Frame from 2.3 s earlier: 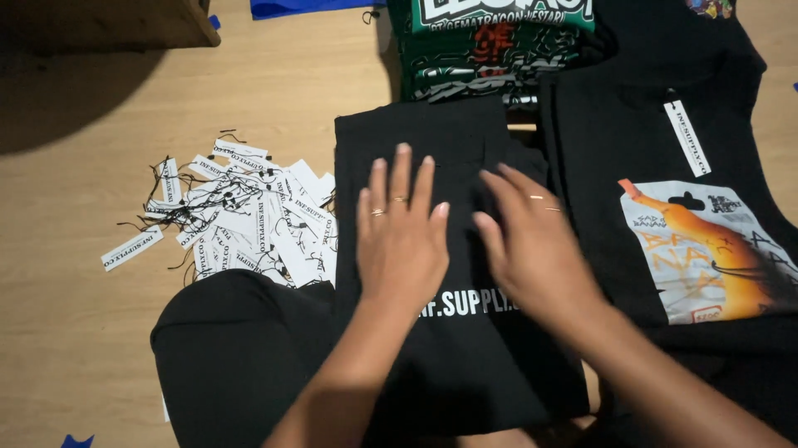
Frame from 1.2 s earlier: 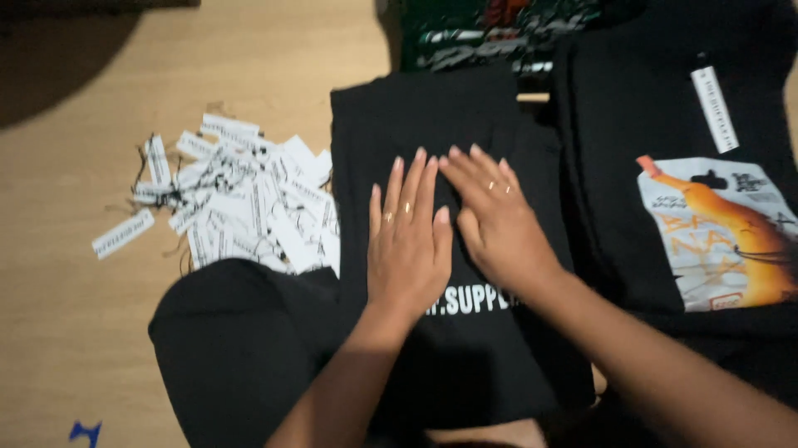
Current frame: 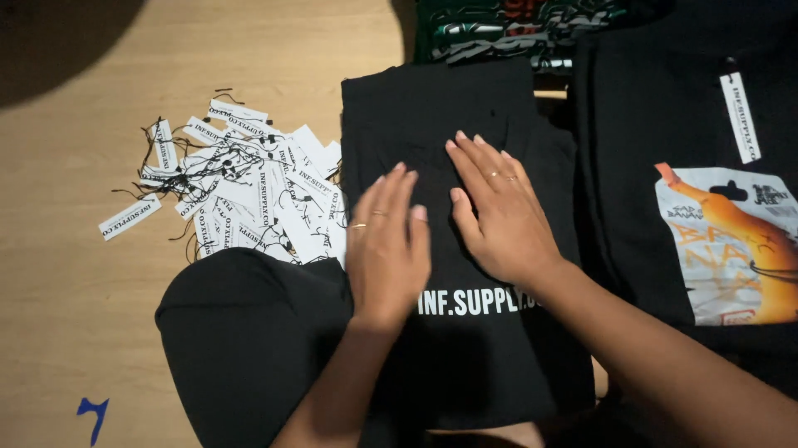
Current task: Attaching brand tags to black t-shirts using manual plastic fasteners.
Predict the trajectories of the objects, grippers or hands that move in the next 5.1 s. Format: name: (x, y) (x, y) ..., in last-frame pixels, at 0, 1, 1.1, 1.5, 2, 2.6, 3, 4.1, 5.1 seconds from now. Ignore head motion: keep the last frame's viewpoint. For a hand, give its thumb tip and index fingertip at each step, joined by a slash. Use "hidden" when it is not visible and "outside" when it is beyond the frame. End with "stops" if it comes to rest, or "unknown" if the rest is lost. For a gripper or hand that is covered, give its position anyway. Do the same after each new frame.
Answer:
left hand: (420, 213)/(415, 174) (291, 203)/(270, 206) (295, 203)/(279, 207) (302, 200)/(287, 207) (302, 204)/(285, 210) (313, 215)/(284, 211) (315, 199)/(285, 196) (329, 186)/(323, 189) (431, 145)/(420, 140)

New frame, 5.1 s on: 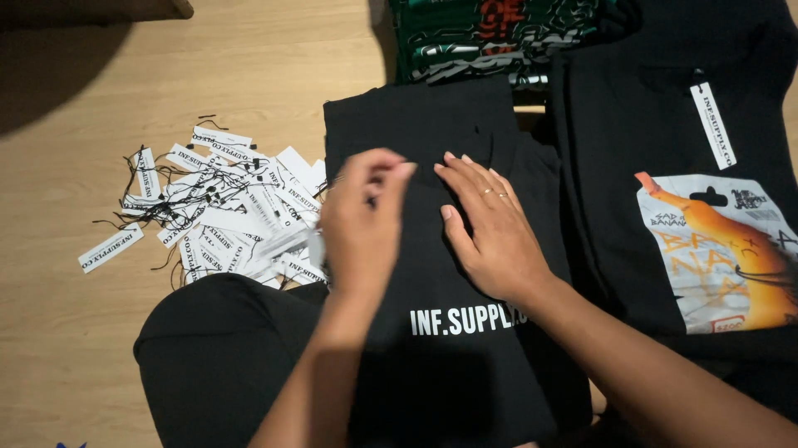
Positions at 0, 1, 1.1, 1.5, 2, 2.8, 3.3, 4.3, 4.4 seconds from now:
white brand hang tag with black string: (317, 249) (320, 263) (320, 264) (321, 266) (320, 264) stops
white brand hang tag with black string: (282, 243) (309, 238) stops
left hand: (409, 164)/(398, 160) (441, 173)/(433, 181) (435, 177)/(431, 183) (432, 195)/(435, 195) (428, 174)/(425, 153) (422, 174)/(426, 168) (416, 166)/(421, 151) (427, 171)/(435, 169) (438, 172)/(435, 175)
right hand: (444, 210)/(436, 170) (444, 193)/(437, 160) (445, 195)/(438, 163) (451, 214)/(440, 179) (438, 176)/(443, 171) (440, 172)/(441, 168) (442, 175)/(442, 167) (447, 166)/(445, 173) (447, 166)/(446, 172)

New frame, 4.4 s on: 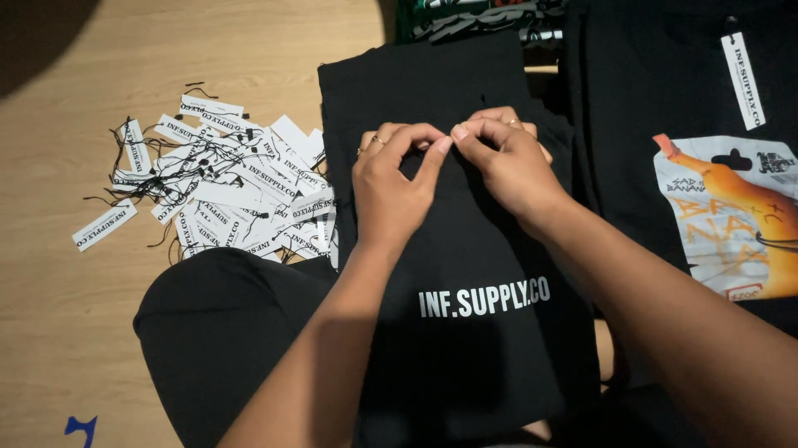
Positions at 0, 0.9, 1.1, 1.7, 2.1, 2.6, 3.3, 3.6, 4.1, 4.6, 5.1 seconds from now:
left hand: (445, 139)/(441, 142) (423, 135)/(423, 136) (423, 136)/(423, 137) (422, 136)/(424, 137) (429, 135)/(434, 134) stops

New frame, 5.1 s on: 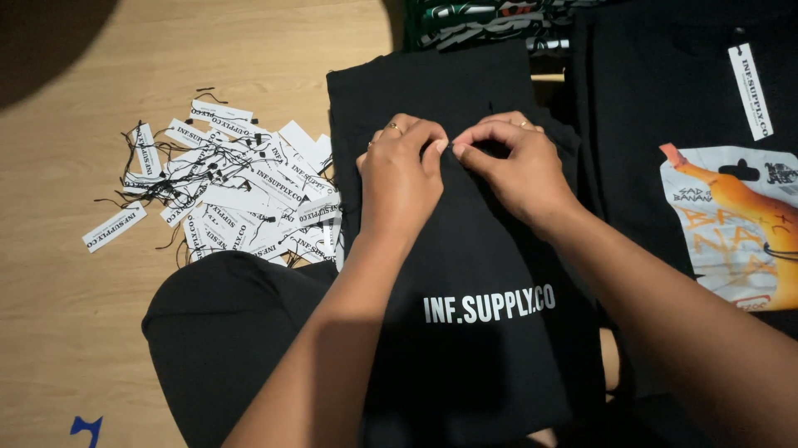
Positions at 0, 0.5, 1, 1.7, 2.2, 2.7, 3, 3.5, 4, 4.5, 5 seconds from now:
left hand: (436, 146)/(444, 143) (427, 151)/(431, 155) (439, 144)/(434, 156) (436, 145)/(442, 141) (437, 145)/(443, 144) (438, 146)/(444, 145) (441, 144)/(446, 141) (442, 146)/(445, 148) (442, 151)/(450, 153) (443, 140)/(447, 144) (446, 143)/(446, 143)

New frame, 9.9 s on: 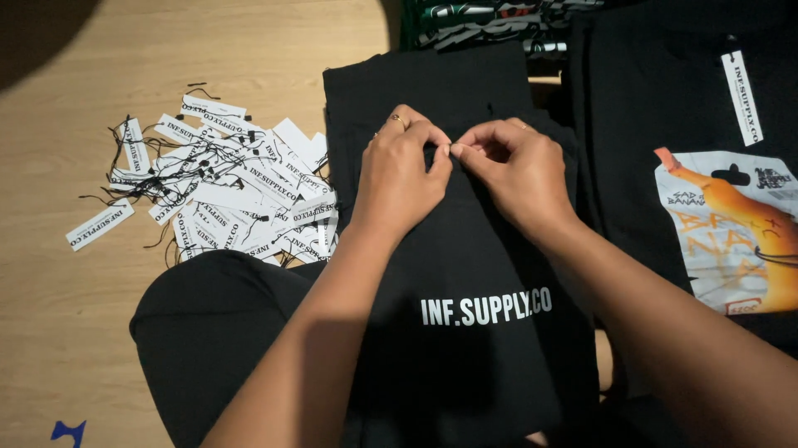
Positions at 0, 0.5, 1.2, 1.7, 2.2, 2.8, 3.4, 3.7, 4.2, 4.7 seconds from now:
white brand hang tag with black string: (322, 233) (323, 233) (323, 234) (323, 233) (323, 236) (333, 225) (377, 233) (398, 237) (458, 215) (468, 206)
white brand hang tag with black string: (312, 208) (312, 210) (312, 209) (312, 208) (313, 210) (314, 210) (330, 243) (338, 260) (353, 289) hidden
left hand: (440, 149)/(442, 149) (441, 149)/(443, 152) (443, 148)/(449, 144) (439, 149)/(443, 153) (446, 146)/(442, 155) (440, 144)/(443, 149) (406, 165)/(407, 151) (394, 171)/(382, 153) (400, 205)/(399, 212) (410, 201)/(419, 199)
right hand: (456, 153)/(463, 146) (460, 152)/(463, 144) (463, 149)/(463, 148) (464, 152)/(462, 145) (464, 152)/(463, 147) (480, 147)/(478, 148) (491, 131)/(483, 129) (503, 132)/(498, 132) (497, 155)/(490, 152) (443, 210)/(446, 176)

